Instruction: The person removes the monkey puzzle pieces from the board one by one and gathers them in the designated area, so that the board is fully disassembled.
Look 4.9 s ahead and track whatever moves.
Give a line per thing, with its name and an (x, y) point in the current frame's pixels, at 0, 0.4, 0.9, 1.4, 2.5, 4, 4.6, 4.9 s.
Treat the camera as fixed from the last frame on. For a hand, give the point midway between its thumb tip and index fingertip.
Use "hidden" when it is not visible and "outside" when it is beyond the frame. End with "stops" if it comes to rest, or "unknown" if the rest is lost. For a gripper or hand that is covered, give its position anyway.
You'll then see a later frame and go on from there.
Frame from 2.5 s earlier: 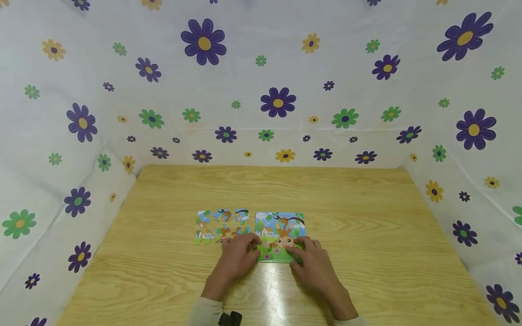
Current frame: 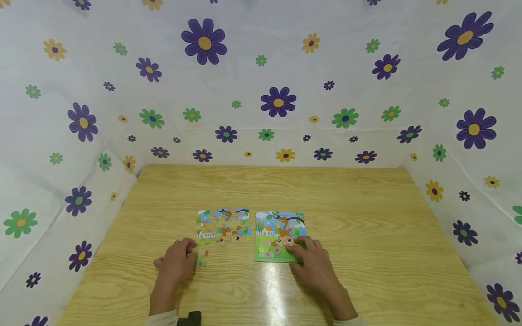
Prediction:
green edge puzzle piece with monkey chin: (281, 254) (281, 254) (281, 254) (283, 255) (284, 253) (256, 253) (235, 256) (227, 257)
left hand: (200, 246) (224, 241) (259, 244) (279, 244) (280, 244) (252, 243) (233, 247) (226, 247)

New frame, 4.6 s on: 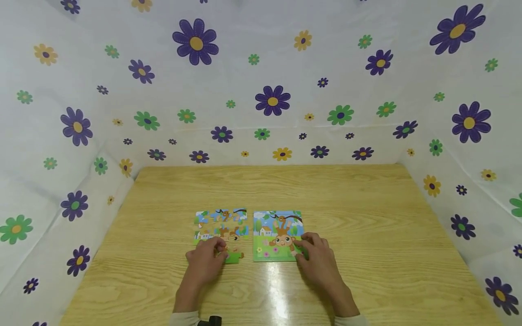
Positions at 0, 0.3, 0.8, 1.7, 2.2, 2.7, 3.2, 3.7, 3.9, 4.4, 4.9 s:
green edge puzzle piece with monkey chin: (232, 256) (225, 257) (222, 259) (220, 258) (220, 258) (220, 258) (220, 258) (220, 258) (220, 258) hidden hidden
green corner puzzle piece with monkey ear: (295, 252) (295, 252) (295, 252) (295, 252) (297, 251) (296, 249) (294, 247) (273, 245) (259, 246) (243, 249) (241, 253)
left hand: (231, 247) (224, 247) (221, 249) (272, 245) (288, 241) (291, 243) (292, 241) (274, 235) (262, 237) (247, 239) (245, 241)

